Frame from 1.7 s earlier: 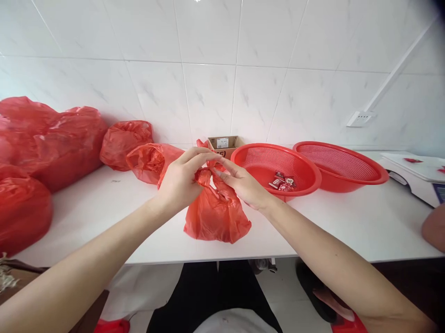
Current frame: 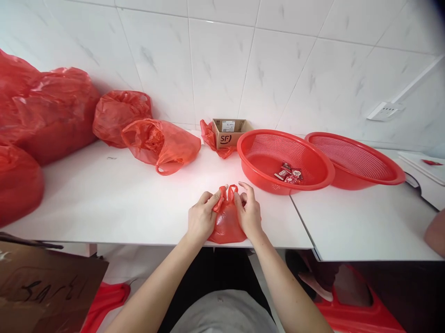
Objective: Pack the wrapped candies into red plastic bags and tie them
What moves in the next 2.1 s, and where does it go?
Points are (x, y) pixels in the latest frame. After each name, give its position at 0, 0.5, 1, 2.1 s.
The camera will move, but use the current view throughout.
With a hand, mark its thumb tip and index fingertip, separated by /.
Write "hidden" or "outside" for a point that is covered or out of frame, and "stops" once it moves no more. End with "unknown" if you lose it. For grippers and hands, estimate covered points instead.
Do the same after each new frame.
small red plastic bag of candies: (227, 222) (226, 231) (224, 212) (223, 218)
left hand: (213, 204)/(222, 188) (212, 215)/(222, 203) (216, 194)/(221, 193) (214, 193)/(219, 190)
right hand: (236, 195)/(237, 184) (235, 204)/(233, 197) (229, 194)/(226, 186) (233, 166)/(228, 177)

